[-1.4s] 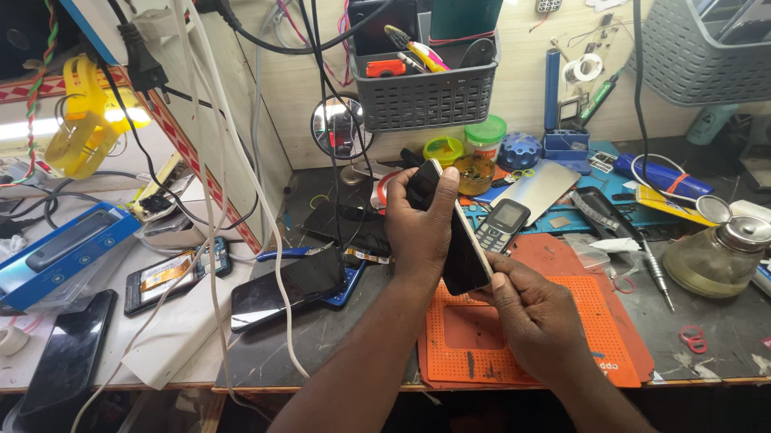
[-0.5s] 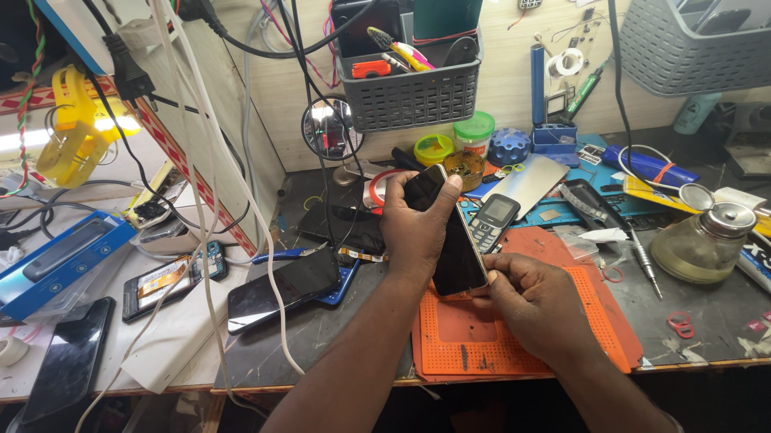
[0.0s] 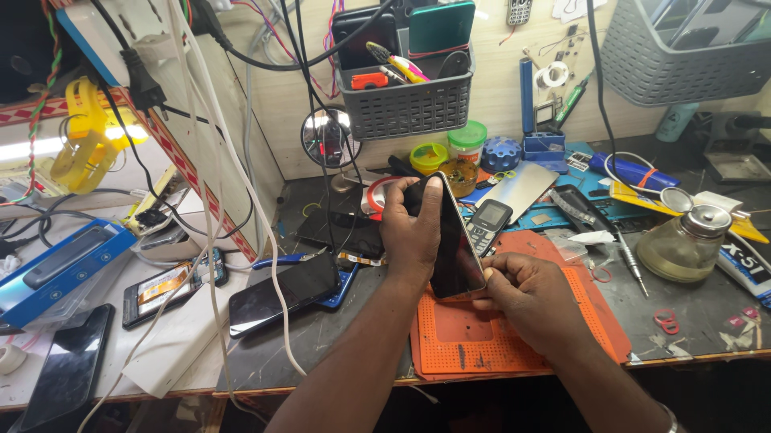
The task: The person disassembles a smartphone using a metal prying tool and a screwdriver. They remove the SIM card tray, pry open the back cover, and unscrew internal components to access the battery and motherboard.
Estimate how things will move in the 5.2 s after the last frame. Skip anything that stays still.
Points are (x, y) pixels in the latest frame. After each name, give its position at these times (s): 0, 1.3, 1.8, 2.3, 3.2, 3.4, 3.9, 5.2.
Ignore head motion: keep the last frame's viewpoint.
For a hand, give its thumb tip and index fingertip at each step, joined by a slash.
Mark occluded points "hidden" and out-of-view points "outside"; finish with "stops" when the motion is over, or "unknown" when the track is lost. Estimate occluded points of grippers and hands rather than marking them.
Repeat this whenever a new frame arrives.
black smartphone with gold frame: (452, 243) (454, 245) (457, 249) (457, 251) (459, 251) (461, 252) (461, 250) (451, 266)
left hand: (435, 181)/(421, 181) (446, 186)/(444, 189) (461, 195)/(455, 184) (464, 201)/(456, 188) (461, 201)/(452, 189) (459, 200)/(451, 188) (458, 201)/(446, 189) (471, 214)/(482, 225)
right hand: (486, 270)/(473, 270) (474, 215)/(457, 192) (483, 244)/(460, 214) (483, 246)/(471, 227) (480, 237)/(476, 232) (479, 237)/(476, 229) (479, 233)/(478, 231) (472, 270)/(482, 240)

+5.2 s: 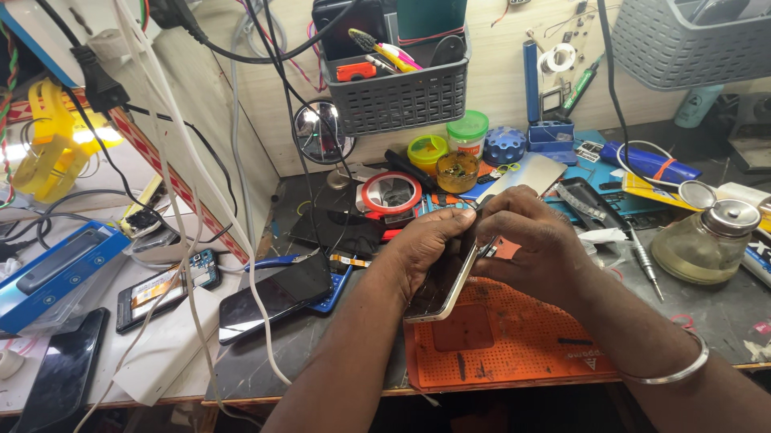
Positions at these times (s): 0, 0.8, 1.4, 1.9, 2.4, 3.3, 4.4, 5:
black smartphone with gold frame: (448, 267) (444, 270) (437, 221) (490, 221) (521, 244) (530, 258) (527, 220) (458, 216)
left hand: (471, 211)/(482, 222) (474, 218)/(482, 230) (395, 175)/(397, 170) (469, 206)/(438, 158) (487, 226)/(472, 199) (487, 231)/(481, 229) outside/(258, 385) (459, 205)/(471, 181)
right hand: (469, 272)/(478, 241) (465, 274)/(476, 254) (458, 266)/(442, 214) (502, 202)/(472, 231) (495, 224)/(478, 246) (487, 243)/(503, 273) (528, 209)/(489, 221) (563, 150)/(531, 162)

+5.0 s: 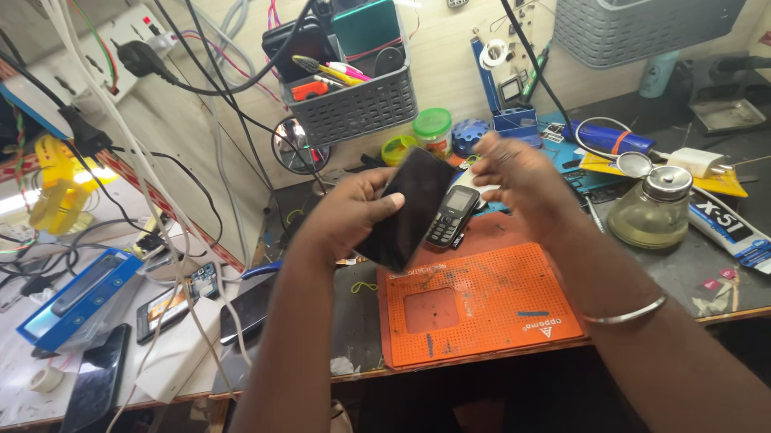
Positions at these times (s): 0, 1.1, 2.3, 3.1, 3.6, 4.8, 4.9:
black smartphone with gold frame: (407, 210) (398, 202) (395, 212) (390, 213) (394, 213) (399, 215) (401, 215)
left hand: (404, 201)/(419, 178) (378, 165)/(404, 174) (387, 166)/(408, 194) (387, 161)/(408, 181) (399, 166)/(402, 183) (400, 170)/(399, 192) (399, 169)/(403, 195)
right hand: (493, 142)/(474, 154) (509, 141)/(518, 141) (449, 179)/(456, 155) (413, 249)/(390, 231) (420, 256)/(398, 240) (417, 243)/(408, 243) (432, 230)/(424, 225)

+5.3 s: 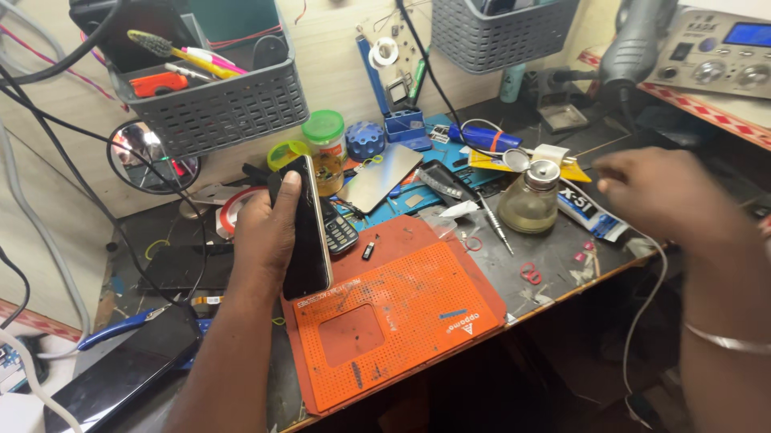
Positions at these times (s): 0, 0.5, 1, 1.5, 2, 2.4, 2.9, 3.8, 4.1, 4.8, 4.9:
black smartphone with gold frame: (304, 231) (305, 233) (306, 233) (307, 233) (309, 234) (307, 231) (303, 235) (315, 241) (321, 244) stops
metal tweezers: hidden hidden hidden hidden hidden (507, 338) (388, 322) (410, 329) (411, 333) (423, 328) (425, 325)
left hand: (293, 176)/(309, 203) (297, 178)/(309, 206) (302, 178)/(312, 206) (306, 177)/(313, 205) (307, 179)/(312, 207) (300, 176)/(314, 202) (293, 180)/(312, 204) (311, 186)/(328, 196) (317, 191)/(332, 197) (323, 198)/(323, 189) (324, 200)/(320, 189)
right hand: (605, 187)/(603, 164) (579, 179)/(572, 159) (603, 182)/(624, 171) (599, 186)/(607, 175) (620, 175)/(630, 157) (480, 294)/(462, 284) (373, 270)/(373, 274) (364, 281)/(368, 293) stops

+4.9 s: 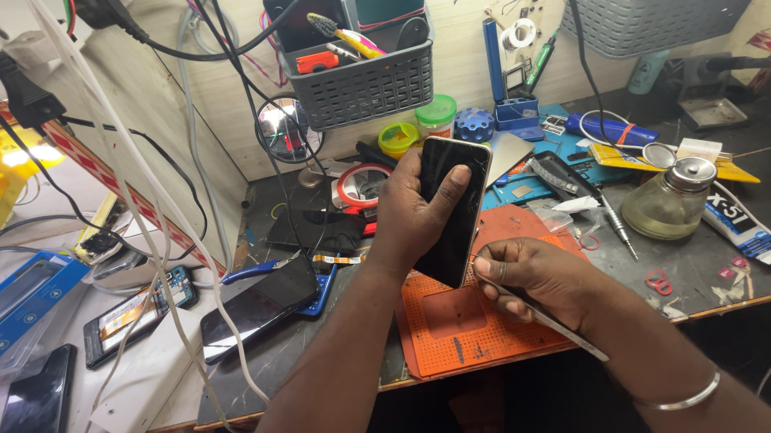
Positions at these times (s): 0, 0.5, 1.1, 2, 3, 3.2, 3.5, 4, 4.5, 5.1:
black smartphone with gold frame: (452, 213) (451, 212) (445, 214) (430, 208) (429, 204) (430, 207) (436, 214) stops
left hand: (465, 173)/(452, 164) (458, 168)/(448, 161) (441, 160)/(443, 159) (428, 152)/(434, 167) (424, 149)/(423, 169) (432, 152)/(427, 170) (444, 160)/(437, 170) (456, 169)/(445, 177) stops
right hand: (481, 260)/(483, 278) (475, 257)/(484, 275) (486, 263)/(492, 282) (475, 221)/(481, 209) (459, 250)/(446, 240) (458, 257)/(445, 247) (457, 264)/(446, 255) stops

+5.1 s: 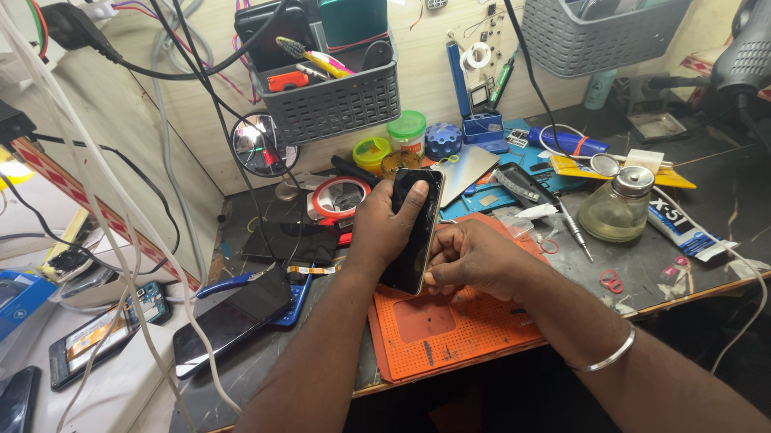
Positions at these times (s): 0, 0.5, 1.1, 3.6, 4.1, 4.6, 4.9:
black smartphone with gold frame: (411, 232) (410, 230) (424, 205) hidden (433, 278) (462, 222) (463, 222)
flat metal prying tool: hidden hidden hidden hidden hidden outside (423, 170)
left hand: (424, 184)/(412, 196) (422, 183)/(413, 197) (376, 173)/(384, 188) outside outside outside (443, 212)/(459, 211)
right hand: (428, 279)/(421, 271) (427, 279)/(422, 271) (441, 243)/(436, 234) unknown

